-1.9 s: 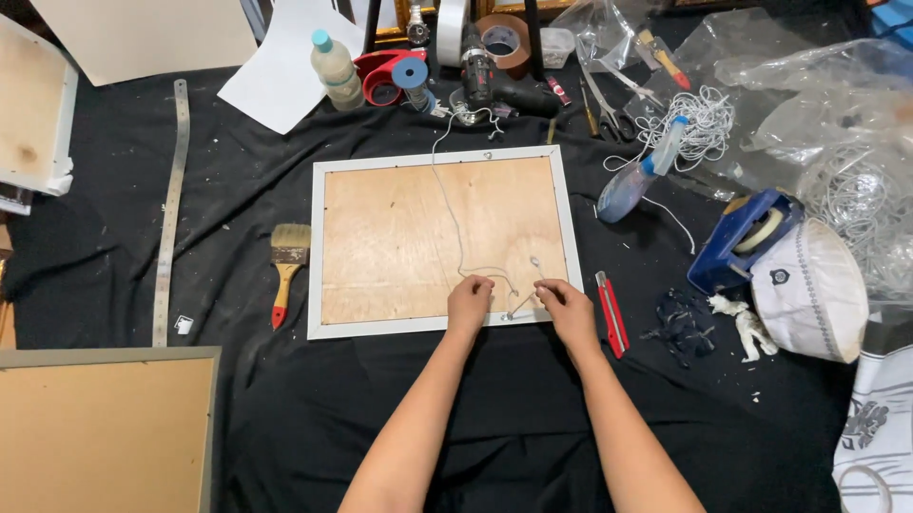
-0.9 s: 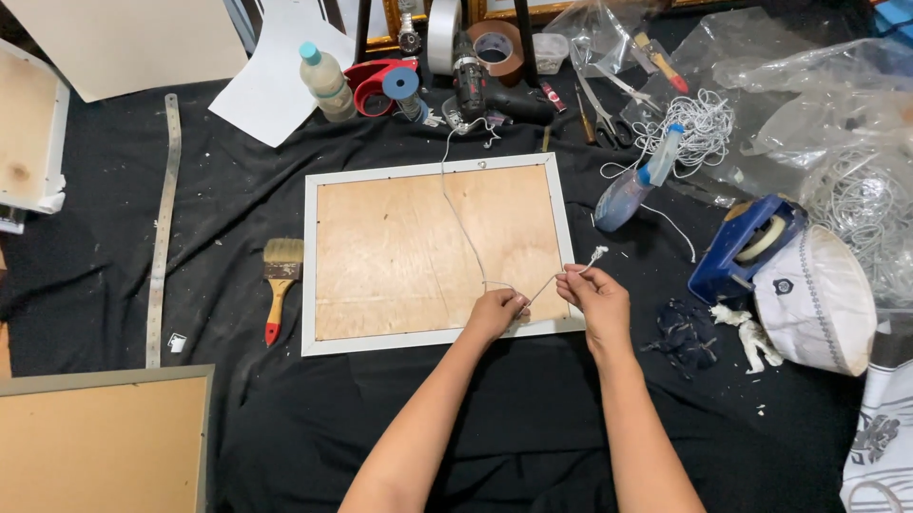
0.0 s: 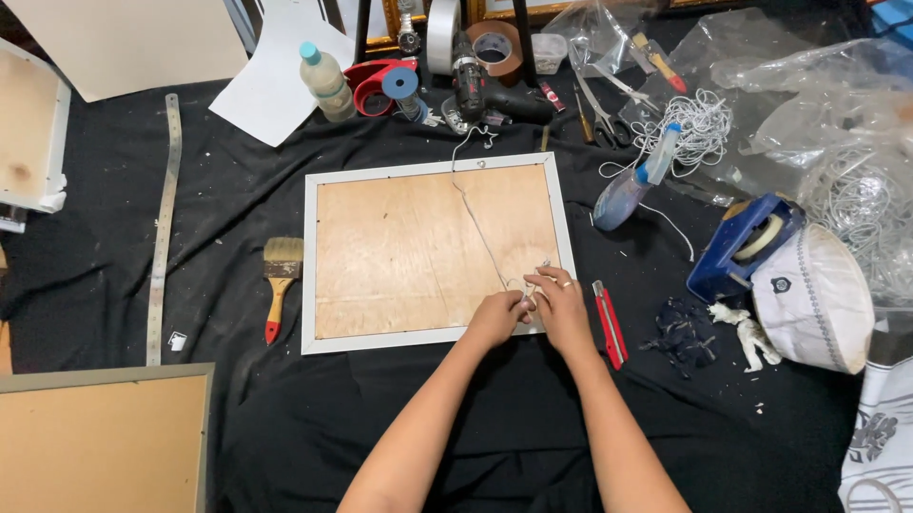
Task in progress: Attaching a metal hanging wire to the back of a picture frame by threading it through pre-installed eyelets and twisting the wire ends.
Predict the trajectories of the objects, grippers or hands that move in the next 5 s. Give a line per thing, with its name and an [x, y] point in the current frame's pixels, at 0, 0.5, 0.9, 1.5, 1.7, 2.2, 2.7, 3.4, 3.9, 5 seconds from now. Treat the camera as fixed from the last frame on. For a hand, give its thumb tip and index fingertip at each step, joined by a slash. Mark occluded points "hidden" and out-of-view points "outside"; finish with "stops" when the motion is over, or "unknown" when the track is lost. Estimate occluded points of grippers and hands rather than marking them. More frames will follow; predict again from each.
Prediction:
thin silver hanging wire: [485, 244] [488, 246] [487, 245] [482, 241] [489, 240] [486, 241] [483, 245] [479, 250] [472, 257] [479, 262]
left hand: [526, 304]/[529, 312] [530, 306]/[528, 313] [528, 308]/[527, 315] [527, 308]/[523, 314] [528, 309]/[524, 307] [515, 302]/[515, 302] [517, 309]/[518, 304] [496, 311]/[493, 306] [484, 322]/[484, 321] [502, 321]/[501, 318]
right hand: [536, 296]/[524, 278] [549, 281]/[543, 285] [538, 296]/[533, 302] [555, 274]/[550, 267] [559, 270]/[550, 262] [519, 303]/[517, 293] [519, 295]/[520, 294] [510, 315]/[508, 310] [498, 319]/[500, 317] [508, 291]/[510, 290]

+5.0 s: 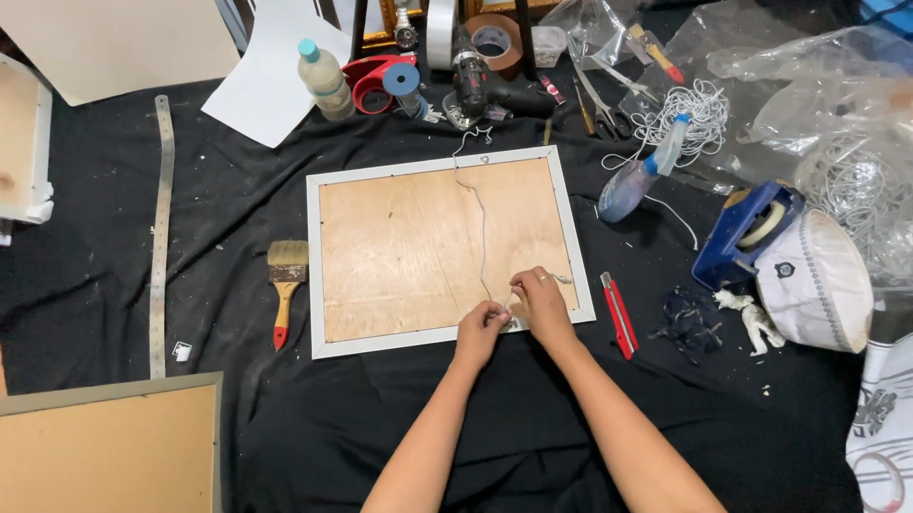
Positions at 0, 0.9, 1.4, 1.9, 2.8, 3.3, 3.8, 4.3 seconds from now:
left hand: [506, 318]/[504, 316] [500, 321]/[497, 317] [495, 319]/[494, 317] [494, 316]/[495, 317] stops
right hand: [512, 288]/[514, 287] [506, 321]/[505, 318] [502, 329]/[499, 318] [500, 327]/[504, 323] [573, 285]/[584, 307] [498, 327]/[499, 321] [491, 321]/[496, 320] [497, 315]/[500, 312]

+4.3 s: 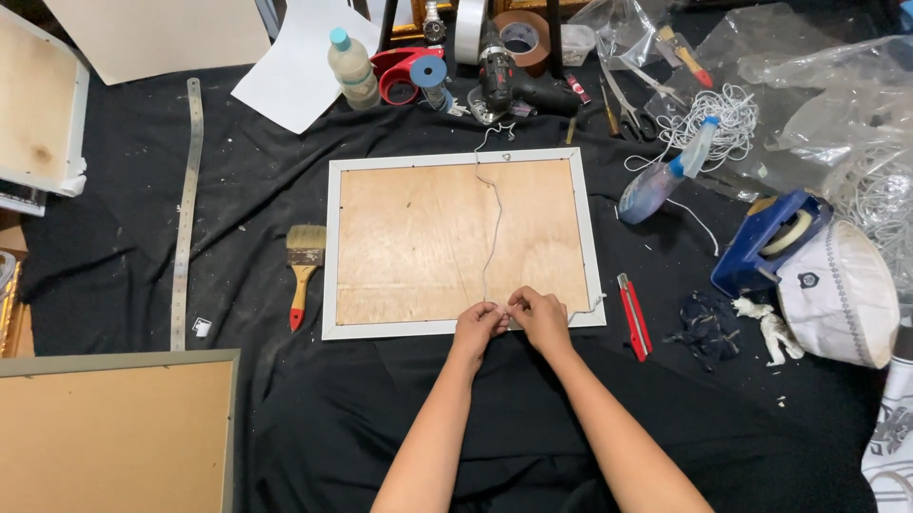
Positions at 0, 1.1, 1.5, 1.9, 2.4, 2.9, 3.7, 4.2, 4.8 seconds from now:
white picture frame with plywood back: [461, 242] [461, 242] [461, 242] [461, 242] [461, 242] [461, 242] [461, 242] [461, 242] [430, 256]
left hand: [502, 308]/[503, 310] [503, 309]/[503, 310] [503, 308]/[502, 308] [504, 307]/[503, 307] [502, 307]/[502, 306] [499, 307]/[499, 308] [499, 308]/[499, 307] [494, 306]/[494, 305] [493, 289]/[494, 290]
right hand: [510, 310]/[513, 307] [508, 322]/[513, 318] [509, 320]/[517, 321] [512, 320]/[514, 317] [512, 317]/[513, 309] [551, 310]/[551, 320] [509, 312]/[514, 314] [529, 310]/[531, 305] [621, 317]/[613, 305]

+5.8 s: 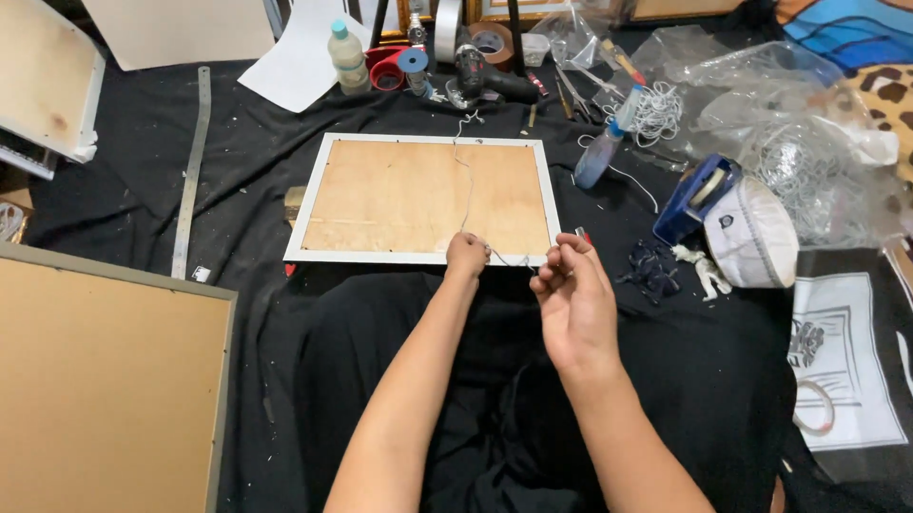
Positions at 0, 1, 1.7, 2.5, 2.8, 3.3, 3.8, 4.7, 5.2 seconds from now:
thin silver hanging wire: [466, 214] [515, 214] [513, 223] [502, 222] stops
white picture frame with plywood back: [429, 197] [474, 201] stops
left hand: [480, 244]/[483, 245] [532, 263]/[532, 266] [533, 265]/[533, 268] [522, 260]/[523, 263] stops
right hand: [568, 246]/[563, 238] [563, 257]/[560, 254] [547, 267]/[547, 266] [532, 260]/[535, 260] [530, 263]/[530, 263] [532, 279]/[521, 276] [530, 267]/[531, 267] [563, 226]/[572, 240] [534, 264]/[534, 263]

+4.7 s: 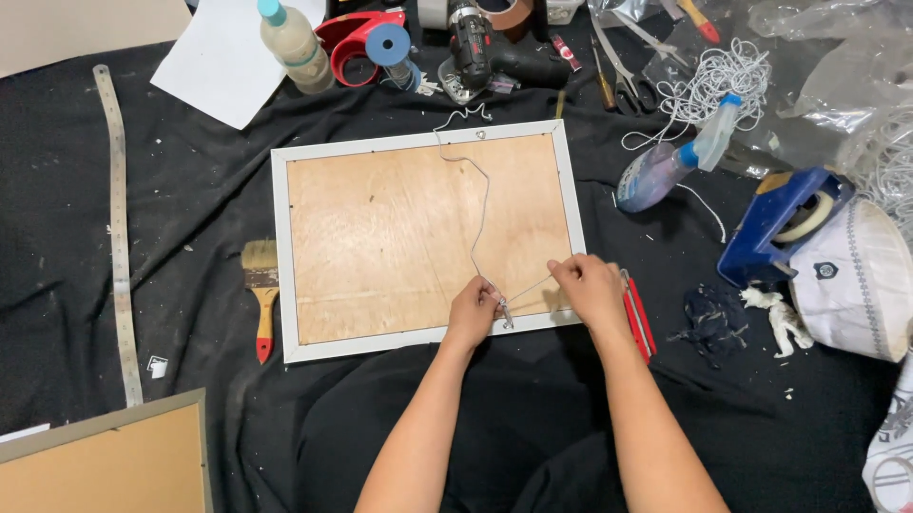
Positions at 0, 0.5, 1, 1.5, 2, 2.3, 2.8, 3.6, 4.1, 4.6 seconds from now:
right hand: [552, 268]/[563, 280] [514, 307]/[515, 304] [508, 302]/[513, 301] [504, 322]/[502, 312] [511, 314]/[514, 310] [515, 301]/[519, 305] [532, 287]/[542, 301] [512, 302]/[515, 299] [509, 303]/[509, 301] [498, 328]/[504, 312]

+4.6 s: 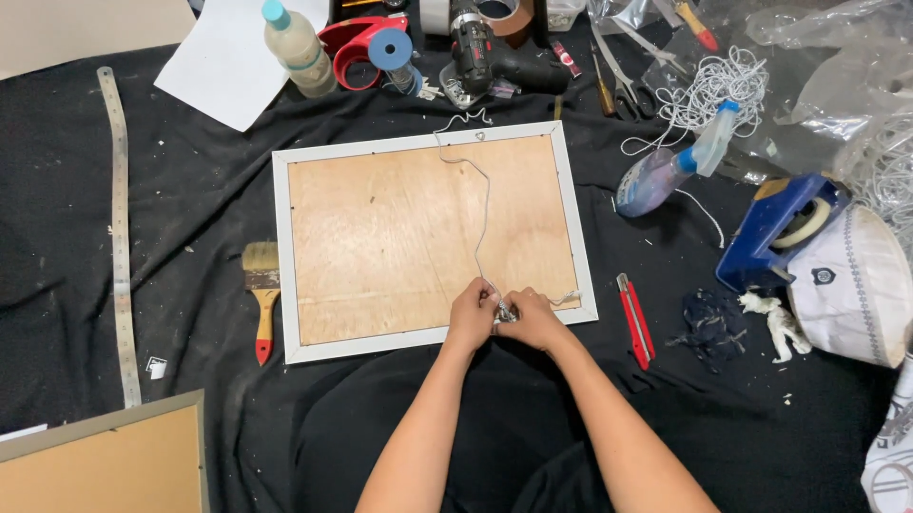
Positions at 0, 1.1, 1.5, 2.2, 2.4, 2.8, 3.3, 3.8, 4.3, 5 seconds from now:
right hand: [498, 331]/[504, 315] [510, 301]/[511, 305] [527, 296]/[527, 301] [555, 272]/[573, 260] [508, 304]/[510, 295] [509, 307]/[510, 308] [508, 307]/[512, 307] [510, 308]/[505, 309] [501, 325]/[507, 317] [512, 312]/[514, 318]

